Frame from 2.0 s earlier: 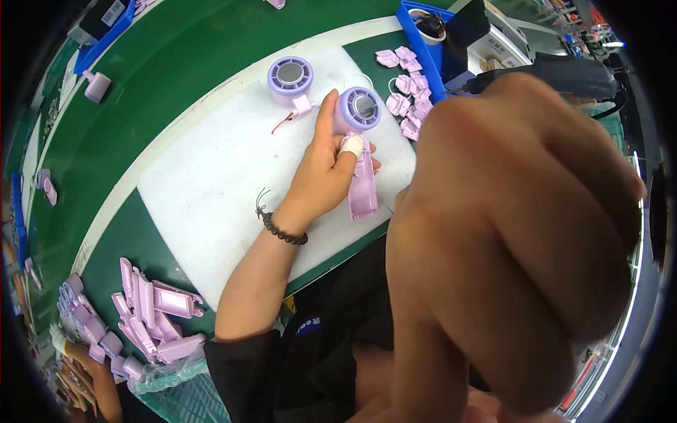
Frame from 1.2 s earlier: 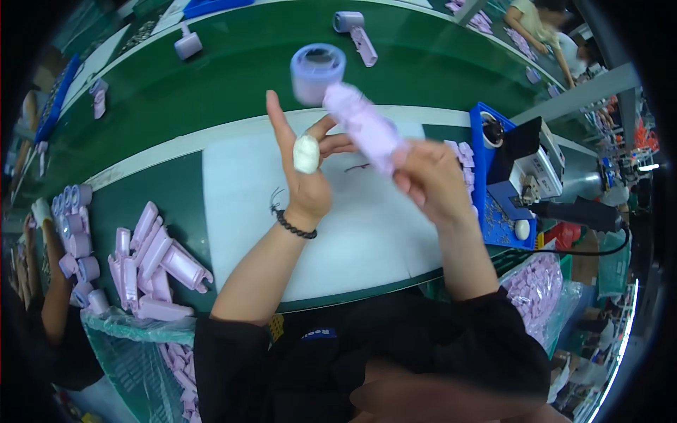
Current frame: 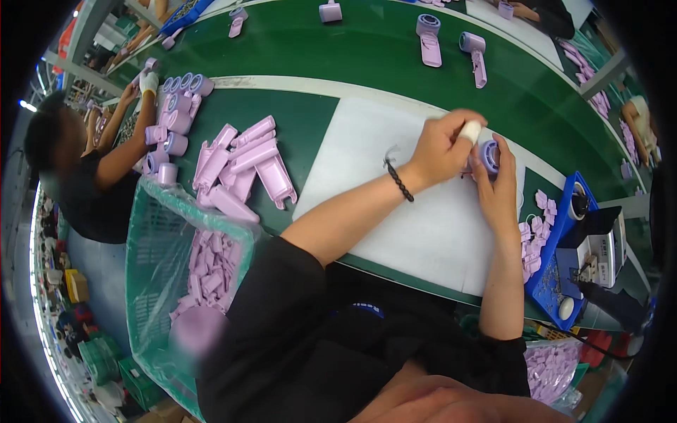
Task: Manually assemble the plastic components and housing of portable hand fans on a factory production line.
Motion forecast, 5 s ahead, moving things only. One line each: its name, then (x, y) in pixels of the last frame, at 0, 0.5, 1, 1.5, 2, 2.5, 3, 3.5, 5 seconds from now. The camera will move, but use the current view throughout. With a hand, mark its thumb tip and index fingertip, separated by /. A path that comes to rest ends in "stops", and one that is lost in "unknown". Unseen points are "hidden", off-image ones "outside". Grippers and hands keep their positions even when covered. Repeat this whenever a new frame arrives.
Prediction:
round purple fan head: (486, 158) (489, 161) (513, 164) (526, 161) (522, 161) (514, 162) (519, 165) (525, 169) (503, 168)
pink fan handle shell: hidden (261, 134) (418, 110) (456, 171) (471, 170) (479, 185) (487, 182) (495, 174) (466, 194)
left hand: (465, 133)/(483, 127) (275, 120)/(269, 105) (394, 126)/(422, 106) (444, 159)/(442, 148) (469, 181)/(479, 168) (481, 162)/(499, 152) (463, 164)/(478, 159) (479, 171)/(489, 166) (463, 185)/(483, 163)
right hand: (474, 163)/(497, 137) (478, 161)/(500, 150) (518, 159)/(521, 158) (513, 158)/(538, 158) (499, 164)/(541, 148) (493, 173)/(536, 150) (503, 174)/(539, 158) (500, 172)/(547, 163) (541, 196)/(541, 188)

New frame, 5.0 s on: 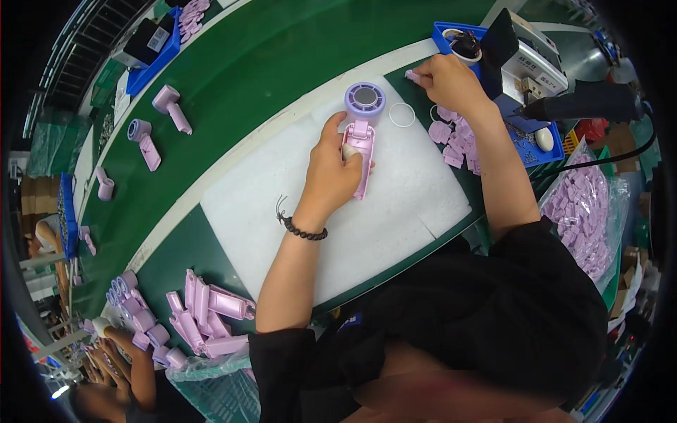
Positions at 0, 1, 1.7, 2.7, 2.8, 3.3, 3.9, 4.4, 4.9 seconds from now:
round purple fan head: (365, 103) (359, 101) (332, 115) (333, 113) (334, 114) (335, 114) (352, 114) stops
pink fan handle shell: (359, 161) (361, 169) (364, 175) (363, 175) (362, 176) (364, 175) (378, 178) stops
small pink hinge cover: (414, 76) (359, 130) (350, 145) (351, 146) (351, 147) (352, 146) (367, 148) (368, 151) (372, 152)
black electric screwdriver: (587, 105) (587, 105) (587, 105) (567, 64) (573, 64) (572, 65) (539, 96) (486, 90) (457, 76)
left hand: (347, 159)/(345, 118) (343, 153)/(325, 113) (348, 139)/(332, 104) (343, 133)/(328, 104) (343, 137)/(325, 104) (345, 136)/(328, 102) (354, 144)/(332, 104) (359, 141)/(342, 100) (360, 140)/(336, 99)
right hand: (426, 79)/(418, 72) (371, 142)/(350, 125) (600, 131)/(611, 104) (574, 44)/(549, 26) (577, 45)/(562, 33) (582, 59)/(566, 39) (566, 122)/(523, 50) (517, 125)/(443, 45) (457, 132)/(373, 67)

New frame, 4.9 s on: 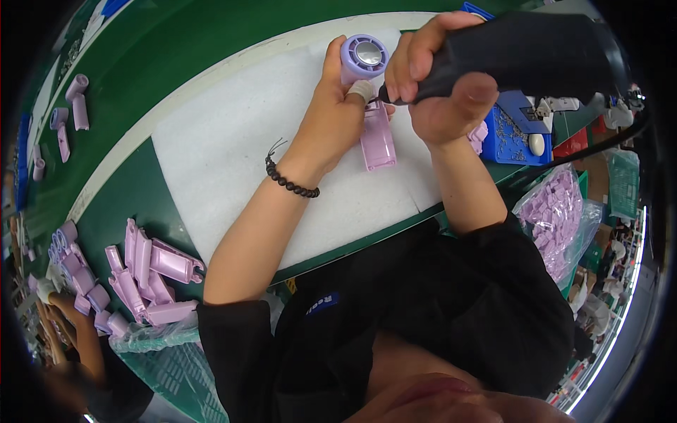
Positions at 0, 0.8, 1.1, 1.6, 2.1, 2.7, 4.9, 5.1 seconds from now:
round purple fan head: (364, 59) (350, 40) outside hidden hidden hidden outside outside
pink fan handle shell: (377, 137) (379, 110) (326, 18) hidden hidden hidden (176, 8) (176, 8)
small pink hinge cover: (372, 106) (366, 81) outside hidden hidden hidden outside outside
black electric screwdriver: (508, 58) (605, 136) stops
left hand: (364, 89)/(346, 40) (357, 76)/(325, 27) (281, 47)/(265, 27) unknown
right hand: (519, 108)/(449, 9) (396, 121)/(402, 125) (350, 24)/(355, 38) outside outside unknown

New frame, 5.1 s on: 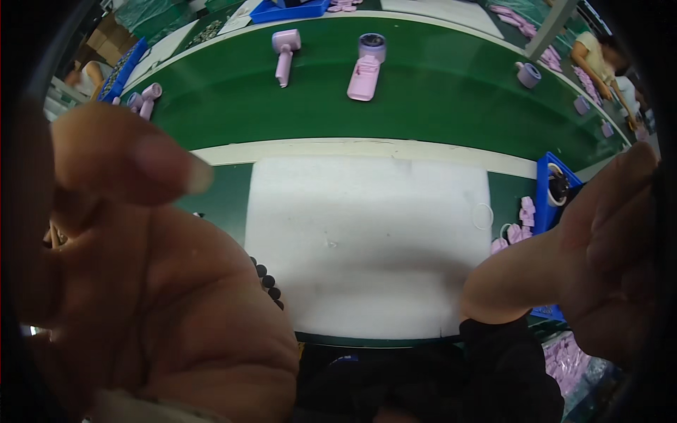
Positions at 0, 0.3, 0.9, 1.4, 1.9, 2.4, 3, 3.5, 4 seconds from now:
pink fan handle shell: hidden hidden hidden hidden (157, 250) (162, 225) hidden hidden (405, 163)

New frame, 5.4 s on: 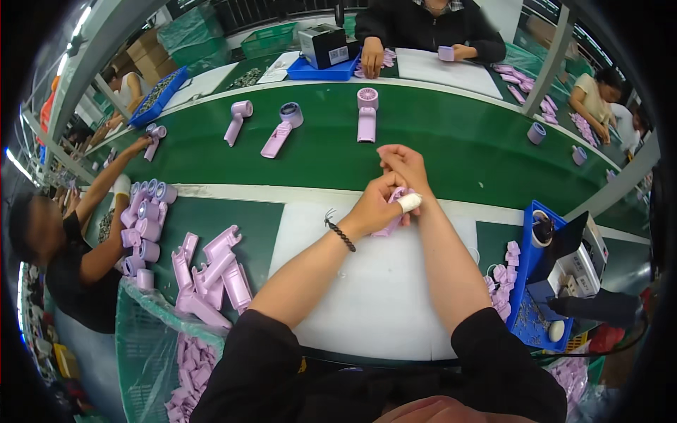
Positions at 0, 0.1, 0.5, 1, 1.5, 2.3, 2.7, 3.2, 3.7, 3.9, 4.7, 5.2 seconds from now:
pink fan handle shell: (392, 213) (389, 212) (389, 212) (391, 213) (396, 211) (395, 213) (409, 212) (430, 244) (427, 245) (429, 245) (431, 262) (431, 259)
round purple fan head: (536, 133) (536, 133) (536, 133) (536, 133) (536, 133) (477, 112) (444, 186) (466, 236) (478, 220) (482, 224) (473, 237) (509, 233)
left hand: (412, 201)/(401, 196) (412, 202)/(402, 197) (409, 200)/(399, 194) (411, 201)/(399, 195) (417, 204)/(407, 197) (409, 209)/(409, 201) (415, 209)/(421, 199) (434, 252)/(434, 254) (433, 245)/(439, 243) (430, 245)/(438, 240) (423, 251)/(429, 242) (425, 238)/(434, 226)
right hand: (380, 155)/(376, 153) (382, 156)/(377, 153) (382, 153)/(376, 151) (393, 141)/(385, 140) (465, 125)/(458, 116) (478, 124)/(491, 110) (456, 200)/(471, 160) (463, 256)/(455, 226) (452, 245)/(482, 204) (447, 244)/(485, 205) (452, 253)/(478, 224) (451, 247)/(489, 214)

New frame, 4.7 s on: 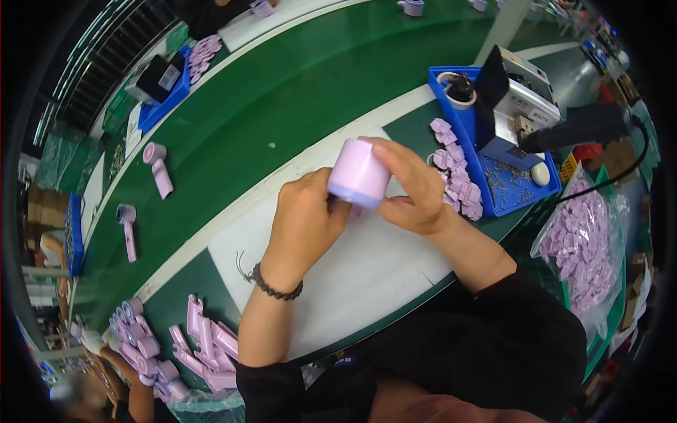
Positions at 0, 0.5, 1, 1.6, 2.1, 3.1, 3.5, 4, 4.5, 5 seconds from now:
black electric screwdriver: (580, 128) (580, 128) (580, 128) (580, 128) (580, 128) (586, 127) (607, 135) (550, 109) (564, 102) (558, 103)
pink fan handle shell: (355, 209) (354, 205) (362, 204) (370, 202) (364, 204) (363, 225) (363, 223) (359, 221) (366, 225) (365, 224)
round purple fan head: (360, 173) (376, 147) (375, 146) (378, 150) (375, 149) (355, 160) (359, 163) (356, 162) (363, 166) (363, 164)
small pink hinge cover: hidden hidden hidden (415, 178) (366, 179) (357, 196) stops
left hand: (342, 202)/(340, 190) (337, 186)/(338, 169) (350, 192)/(359, 170) (353, 198)/(366, 173) (349, 200)/(358, 161) (357, 187)/(348, 151) (355, 185)/(346, 150) (354, 189)/(341, 149) (358, 188)/(355, 156) (353, 184)/(348, 151)
right hand: (372, 183)/(370, 143) (365, 179)/(379, 121) (427, 131)/(434, 110) (430, 180)/(419, 170) (389, 183)/(377, 169) (587, 149)/(591, 119) (594, 123)/(580, 89) (543, 77)/(538, 71) (573, 84)/(548, 67) (567, 79)/(541, 65)

